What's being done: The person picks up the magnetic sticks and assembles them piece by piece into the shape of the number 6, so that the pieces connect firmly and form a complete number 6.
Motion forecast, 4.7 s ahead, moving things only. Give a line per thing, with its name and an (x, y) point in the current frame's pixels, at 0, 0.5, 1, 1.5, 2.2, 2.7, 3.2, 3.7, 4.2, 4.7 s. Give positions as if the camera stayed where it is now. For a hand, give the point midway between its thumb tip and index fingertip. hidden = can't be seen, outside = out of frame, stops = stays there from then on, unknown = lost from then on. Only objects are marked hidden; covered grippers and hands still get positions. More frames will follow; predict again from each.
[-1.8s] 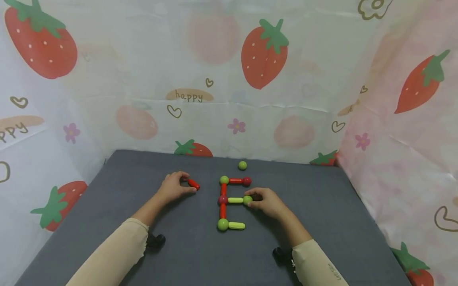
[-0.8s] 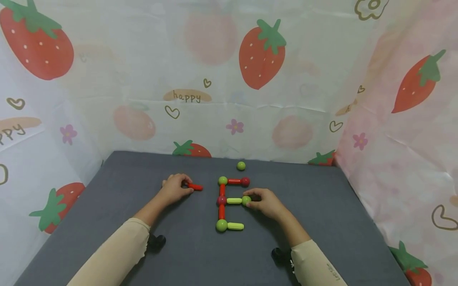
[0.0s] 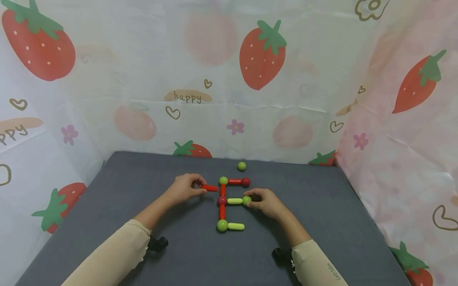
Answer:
red magnetic stick: (210, 188) (226, 198) (236, 208) (238, 211) stops
left hand: (206, 186) (220, 194) (231, 203) (232, 206) (232, 205) (233, 198) stops
right hand: (241, 195) (242, 195) (242, 195) (242, 195) (241, 195) (241, 195) (241, 196) (234, 199) (232, 208) (233, 209)

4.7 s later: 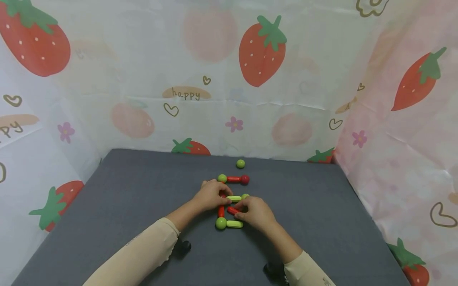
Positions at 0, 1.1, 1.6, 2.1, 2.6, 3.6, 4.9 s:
red magnetic stick: (235, 211) (253, 207) (250, 209) (247, 211) stops
left hand: (230, 195) (230, 195) (230, 195) (230, 195) (230, 194) (230, 218) (232, 219)
right hand: (232, 207) (249, 204) (247, 205) (244, 206) (244, 207) (244, 208) (244, 164)

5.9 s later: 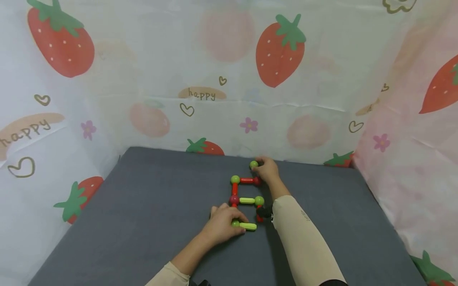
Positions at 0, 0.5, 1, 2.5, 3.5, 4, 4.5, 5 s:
green magnetic ball: (254, 165) (254, 165) (258, 162) (265, 214) (263, 228) stops
right hand: (249, 162) (250, 162) (253, 160) (260, 208) (257, 222) (257, 221) (260, 215) (258, 209)

